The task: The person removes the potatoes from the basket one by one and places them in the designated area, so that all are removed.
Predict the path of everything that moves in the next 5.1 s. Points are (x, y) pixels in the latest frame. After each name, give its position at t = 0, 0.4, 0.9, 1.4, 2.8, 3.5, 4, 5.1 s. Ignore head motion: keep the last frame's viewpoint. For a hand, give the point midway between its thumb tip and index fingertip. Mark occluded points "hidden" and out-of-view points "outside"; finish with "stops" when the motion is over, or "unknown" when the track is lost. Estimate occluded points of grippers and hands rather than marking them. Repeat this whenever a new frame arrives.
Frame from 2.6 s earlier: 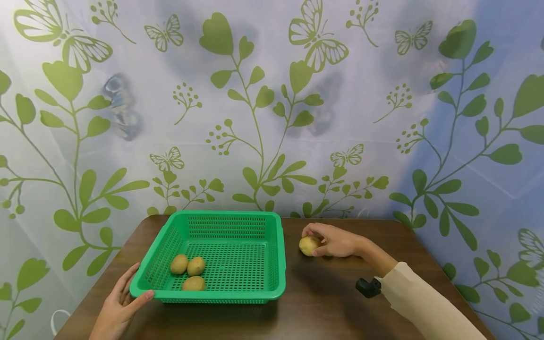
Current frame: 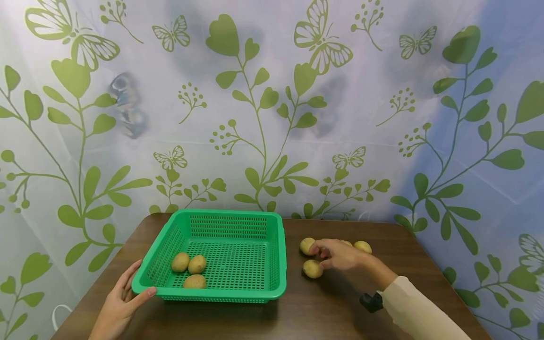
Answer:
right hand: (318, 262) (314, 255) (303, 249) (295, 246) (265, 248) (242, 251) (226, 253) (202, 267)

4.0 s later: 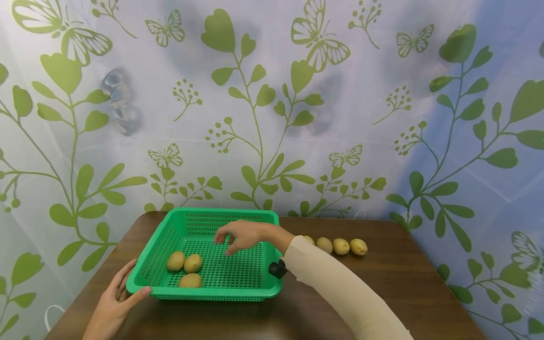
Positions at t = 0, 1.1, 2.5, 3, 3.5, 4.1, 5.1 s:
yellow potato: (193, 263) (193, 263) (201, 257) (204, 250) (213, 241) (226, 233) (249, 229)
right hand: (222, 252) (198, 265) (202, 260) (205, 253) (213, 244) (227, 237) (250, 232)

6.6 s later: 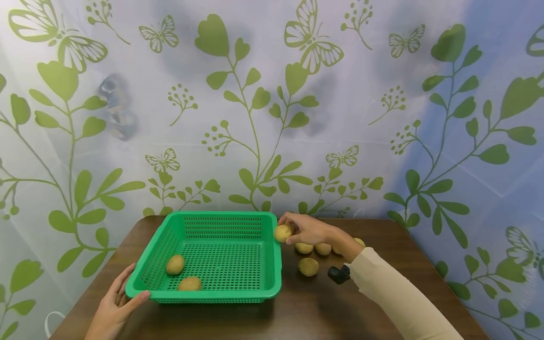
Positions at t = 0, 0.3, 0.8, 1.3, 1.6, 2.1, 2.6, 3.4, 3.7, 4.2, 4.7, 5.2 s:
yellow potato: (283, 232) (287, 235) (296, 238) (302, 243) (306, 246) (313, 251) (320, 255) (328, 265) stops
right hand: (285, 235) (290, 237) (298, 239) (304, 244) (309, 248) (315, 252) (323, 257) (332, 266) (331, 267) (331, 268) (334, 264) (332, 254)

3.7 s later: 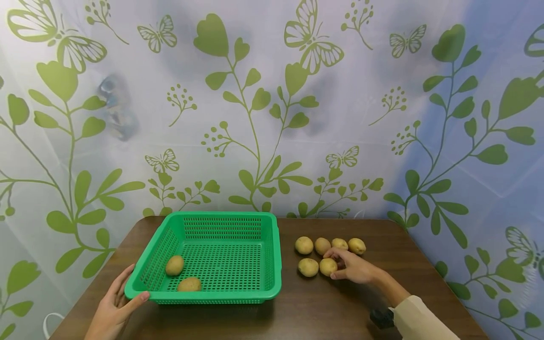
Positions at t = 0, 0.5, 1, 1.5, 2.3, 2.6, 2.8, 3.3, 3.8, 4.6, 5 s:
right hand: (331, 268) (331, 268) (334, 265) (332, 254) (318, 244) (312, 243) (309, 242) (299, 239) (285, 238) (262, 235) (249, 237)

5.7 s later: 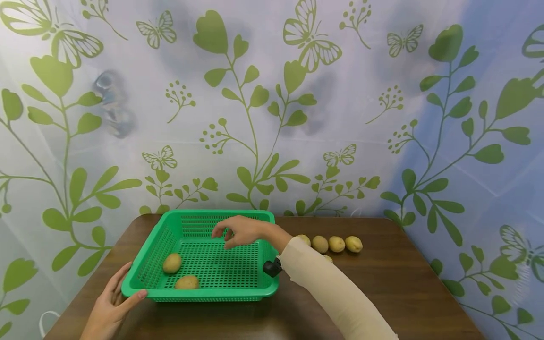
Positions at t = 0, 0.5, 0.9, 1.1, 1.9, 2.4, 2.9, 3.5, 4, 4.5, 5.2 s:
large yellow-brown potato: (187, 282) (187, 282) (187, 282) (187, 282) (187, 282) (188, 282) (188, 272) (193, 264) (194, 258) (200, 252) (213, 246)
right hand: (221, 246) (211, 253) (205, 257) (202, 261) (189, 282) (189, 286) (191, 273) (197, 265) (197, 260) (203, 253) (216, 249)

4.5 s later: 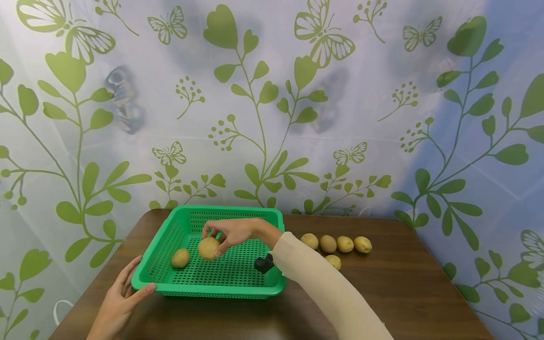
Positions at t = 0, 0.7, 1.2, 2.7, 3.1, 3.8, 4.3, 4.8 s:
large yellow-brown potato: (209, 248) (222, 243) (228, 242) (251, 240) (257, 240) (267, 241) (272, 240) (279, 238)
right hand: (212, 249) (224, 245) (230, 244) (254, 242) (260, 241) (270, 243) (274, 241) (282, 239)

